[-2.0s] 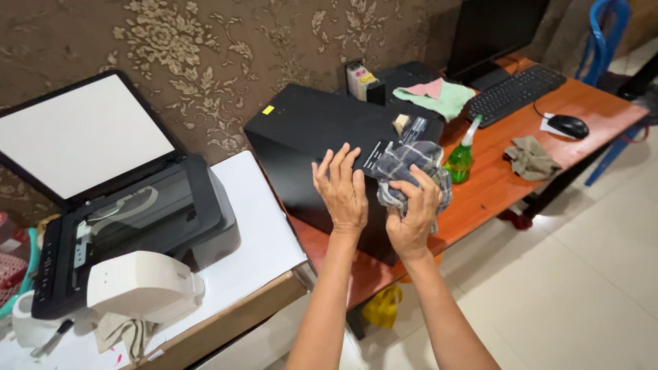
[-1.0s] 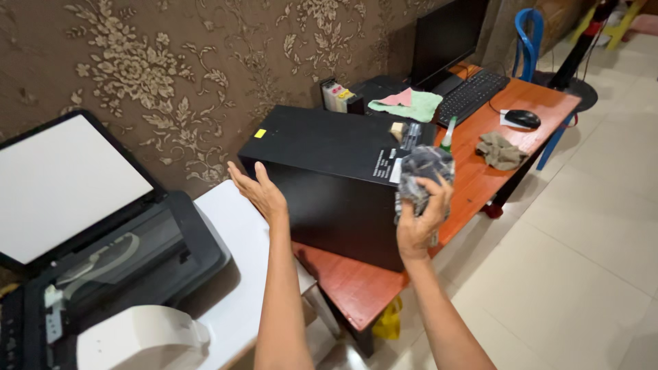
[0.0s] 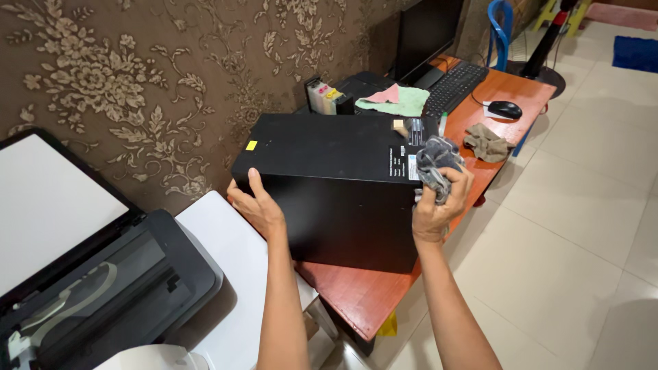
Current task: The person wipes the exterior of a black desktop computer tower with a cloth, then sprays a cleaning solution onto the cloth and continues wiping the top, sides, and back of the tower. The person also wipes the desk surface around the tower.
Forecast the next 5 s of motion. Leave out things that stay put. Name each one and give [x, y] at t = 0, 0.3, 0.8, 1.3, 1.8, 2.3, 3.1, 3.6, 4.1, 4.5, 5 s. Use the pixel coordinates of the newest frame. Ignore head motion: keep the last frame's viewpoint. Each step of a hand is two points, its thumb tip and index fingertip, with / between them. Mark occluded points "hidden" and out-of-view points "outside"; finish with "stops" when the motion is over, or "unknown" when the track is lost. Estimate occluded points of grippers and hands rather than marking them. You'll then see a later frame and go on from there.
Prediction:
gray plaid cloth: [439, 166] [440, 170] [444, 164] [447, 156] [457, 168] [427, 225] [402, 220] [407, 206] [423, 208] [435, 205] [437, 185]
left hand: [253, 173]/[238, 178] [249, 176]/[240, 183] [254, 180]/[245, 190] [261, 189]/[247, 200] [260, 196]/[233, 205] [375, 240]/[368, 233] [375, 230]/[380, 224] [375, 202]/[380, 195] [436, 199]/[397, 207] [445, 190]/[405, 202] [454, 173]/[407, 177]
right hand: [431, 177]/[439, 174] [431, 184]/[438, 179] [437, 178]/[444, 174] [445, 168]/[449, 164] [425, 202]/[447, 175] [413, 253]/[402, 239] [443, 205]/[437, 193] [400, 144]/[389, 138] [396, 158]/[376, 144] stops

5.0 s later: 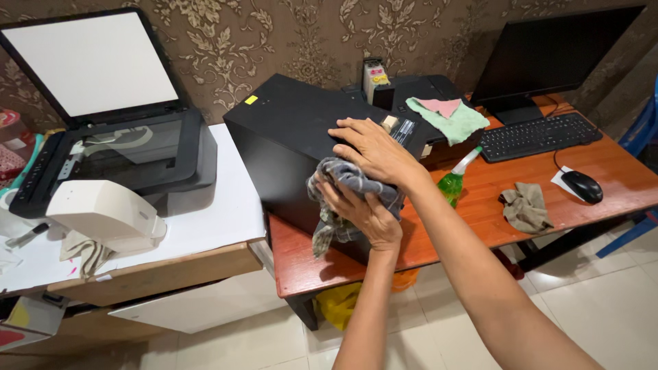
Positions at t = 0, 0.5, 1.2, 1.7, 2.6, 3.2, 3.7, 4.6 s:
gray plaid cloth: [350, 193] [349, 251] [356, 208] [353, 200] [349, 254] [367, 204] [342, 227] [352, 205]
left hand: [368, 191]/[330, 172] [356, 239]/[338, 233] [368, 194]/[329, 186] [369, 195]/[330, 182] [347, 239]/[332, 240] [376, 190]/[338, 182] [343, 217]/[320, 212] [357, 185]/[322, 182]

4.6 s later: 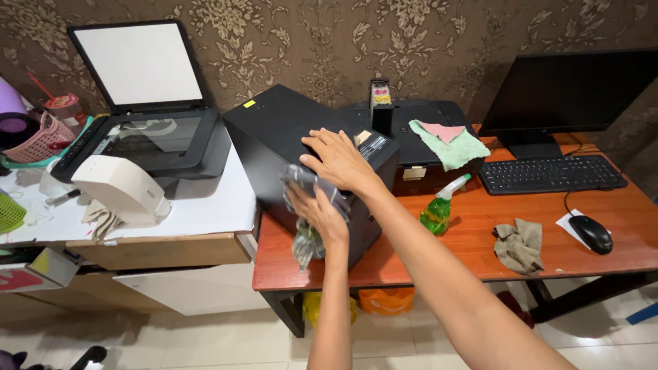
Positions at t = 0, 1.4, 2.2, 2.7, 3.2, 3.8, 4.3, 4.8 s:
gray plaid cloth: [311, 206] [311, 249] [285, 185] [286, 210] [299, 243] [279, 179] [272, 181] [283, 214]
left hand: [316, 188]/[289, 181] [303, 230]/[297, 237] [286, 164]/[263, 156] [285, 191]/[269, 189] [293, 225]/[286, 224] [278, 161]/[258, 153] [269, 159]/[250, 156] [280, 195]/[272, 194]
right hand: [305, 160]/[307, 139] [308, 155]/[307, 138] [298, 155]/[302, 144] [292, 139]/[297, 134] [285, 140]/[289, 134] [289, 139]/[286, 134] [296, 141]/[287, 134] [295, 141]/[287, 135]

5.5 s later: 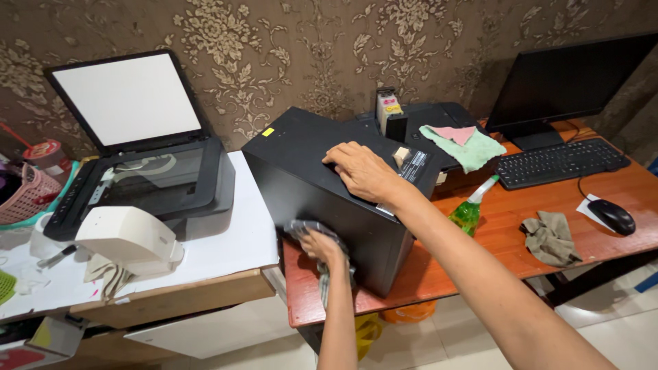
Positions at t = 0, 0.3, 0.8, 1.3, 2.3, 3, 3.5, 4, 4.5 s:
gray plaid cloth: [321, 247] [307, 210] [297, 199] [282, 213] [296, 240] [259, 178] [272, 215] [283, 233] [292, 243]
left hand: [307, 227]/[297, 233] [303, 191]/[281, 186] [293, 179]/[270, 172] [273, 195]/[262, 192] [282, 226]/[280, 231] [255, 160]/[236, 156] [272, 199]/[263, 195] [286, 222]/[274, 216] [288, 230]/[281, 232]
right hand: [338, 170]/[327, 162] [341, 173]/[324, 165] [345, 177]/[328, 170] [322, 166]/[320, 163] [291, 158]/[288, 149] [291, 158]/[286, 149] [290, 157]/[285, 148] stops

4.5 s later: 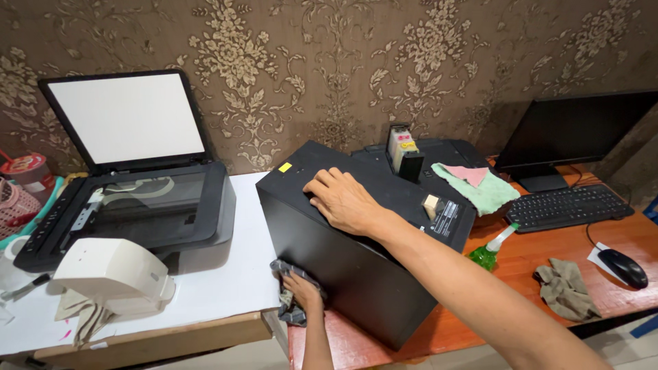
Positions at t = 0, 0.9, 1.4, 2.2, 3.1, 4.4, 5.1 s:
black desktop computer tower: [362, 236] [362, 236] [362, 236] [362, 236] [362, 236] [362, 248] [368, 258]
gray plaid cloth: [294, 286] [298, 218] [265, 203] [277, 201] [271, 185] [267, 197] [266, 227]
left hand: [291, 271]/[282, 272] [323, 208]/[295, 183] [285, 184]/[266, 166] [307, 183]/[293, 165] [268, 168]/[256, 174] [257, 179]/[255, 183] [252, 205]/[245, 210]
right hand: [312, 203]/[307, 194] [345, 185]/[329, 176] [340, 184]/[329, 179] [337, 191]/[329, 185] [370, 252]/[375, 229] [409, 254]/[412, 245] [433, 261]/[433, 258]

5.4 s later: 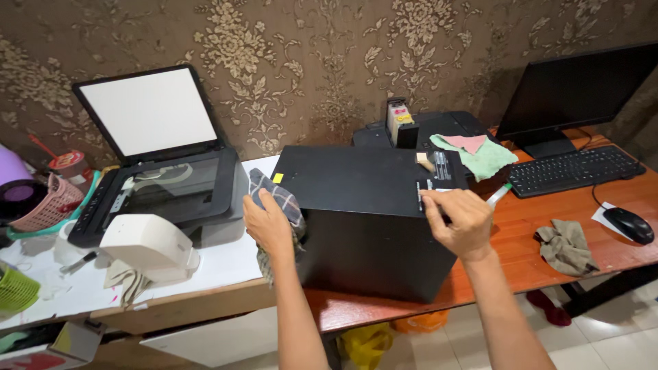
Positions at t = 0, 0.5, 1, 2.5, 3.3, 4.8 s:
black desktop computer tower: [368, 218] [373, 222] [371, 228] [353, 226] [340, 232] [340, 232]
gray plaid cloth: [279, 211] [277, 218] [241, 239] [270, 209] [264, 235] [279, 236]
left hand: [262, 190]/[259, 201] [258, 196]/[258, 198] [213, 214]/[224, 207] [267, 203]/[274, 181] [248, 218]/[264, 214] [268, 217]/[275, 212]
right hand: [425, 194]/[426, 194] [434, 201]/[433, 201] [417, 198]/[419, 200] [455, 208]/[474, 202] [421, 199]/[437, 181] [281, 190]/[290, 175]

